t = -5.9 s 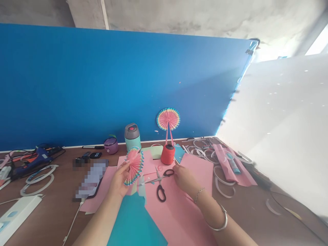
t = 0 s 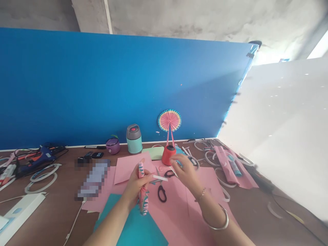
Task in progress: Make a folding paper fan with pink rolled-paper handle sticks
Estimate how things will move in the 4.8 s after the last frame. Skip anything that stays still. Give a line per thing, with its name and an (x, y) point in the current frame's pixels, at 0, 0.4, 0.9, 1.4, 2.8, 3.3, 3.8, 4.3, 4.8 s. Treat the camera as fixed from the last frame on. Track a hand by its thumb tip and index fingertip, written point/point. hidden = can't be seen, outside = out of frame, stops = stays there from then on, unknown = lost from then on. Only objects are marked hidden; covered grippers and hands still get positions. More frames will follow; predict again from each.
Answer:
pleated pink paper fan with striped edge: (143, 189) (144, 191) (142, 190) (143, 189) (155, 195) (159, 182) (161, 183) stops
white double-sided tape strip: (160, 178) (160, 178) (158, 174) (161, 165) (166, 160) (178, 154) (183, 151) stops
left hand: (155, 174)/(147, 159) (157, 177)/(155, 170) (154, 174)/(152, 168) (154, 173)/(146, 159) (166, 195)/(147, 163) (166, 179)/(166, 183) (167, 187)/(170, 183) (166, 180)/(159, 188) (163, 183)/(167, 189)
right hand: (173, 162)/(170, 164) (166, 169)/(165, 170) (168, 171)/(166, 169) (163, 167)/(163, 171) (154, 179)/(164, 158) (163, 167)/(173, 151) (169, 163)/(176, 153) (168, 162)/(184, 147) (168, 162)/(183, 147)

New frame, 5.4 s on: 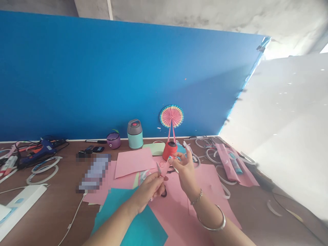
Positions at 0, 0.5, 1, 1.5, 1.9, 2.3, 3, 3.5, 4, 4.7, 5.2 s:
pleated pink paper fan with striped edge: (161, 176) (161, 175) (160, 179) (160, 179) (160, 176) (160, 176) (157, 168) stops
white double-sided tape strip: (187, 146) (186, 146) (186, 147) (185, 147) (185, 147) (185, 147) (183, 158) (164, 164) stops
left hand: (164, 176)/(165, 183) (164, 175)/(162, 181) (164, 178)/(162, 182) (164, 177)/(165, 184) (164, 177)/(163, 182) (164, 176)/(165, 181) (158, 170)/(159, 175) (161, 174)/(163, 175) (161, 174)/(163, 175) (162, 172)/(163, 177) (161, 171)/(163, 175)
right hand: (170, 158)/(184, 144) (171, 157)/(184, 144) (170, 158)/(183, 144) (169, 159)/(181, 144) (170, 158)/(181, 144) (171, 157)/(182, 144) (177, 158)/(177, 160) (162, 165)/(160, 166) (163, 169)/(162, 169) (164, 169)/(162, 168) (165, 169)/(164, 170)

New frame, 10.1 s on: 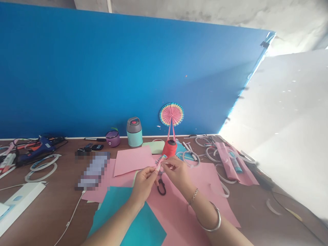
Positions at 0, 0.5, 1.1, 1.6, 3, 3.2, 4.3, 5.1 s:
right hand: (165, 164)/(160, 166) (167, 163)/(164, 156) (167, 164)/(168, 160) (167, 162)/(166, 160) (170, 166)/(166, 168) stops

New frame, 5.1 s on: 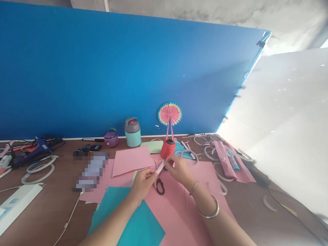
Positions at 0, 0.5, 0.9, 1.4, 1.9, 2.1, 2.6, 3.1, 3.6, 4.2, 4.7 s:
pleated pink paper fan with striped edge: (159, 169) (157, 164) (160, 167) (161, 168) (157, 163) (155, 162) (155, 162) (155, 161) (154, 162) (156, 164) (150, 160)
white double-sided tape strip: (160, 167) (159, 160) (162, 163) (163, 165) (159, 160) (157, 158) hidden hidden hidden hidden hidden
left hand: (159, 172)/(159, 179) (157, 167)/(157, 173) (160, 169)/(158, 179) (161, 172)/(160, 180) (155, 170)/(155, 176) (154, 169)/(153, 175) (154, 168)/(153, 174) (154, 170)/(156, 175) (156, 173)/(157, 175) (155, 170)/(155, 175) (150, 163)/(152, 166)
right hand: (168, 163)/(166, 165) (154, 168)/(155, 172) (161, 163)/(164, 166) (167, 155)/(167, 162) (168, 159)/(167, 160) (158, 169)/(155, 172) (158, 167)/(153, 171) (157, 168)/(153, 173) (159, 170)/(155, 175) (165, 163)/(163, 166) (175, 154)/(176, 156)

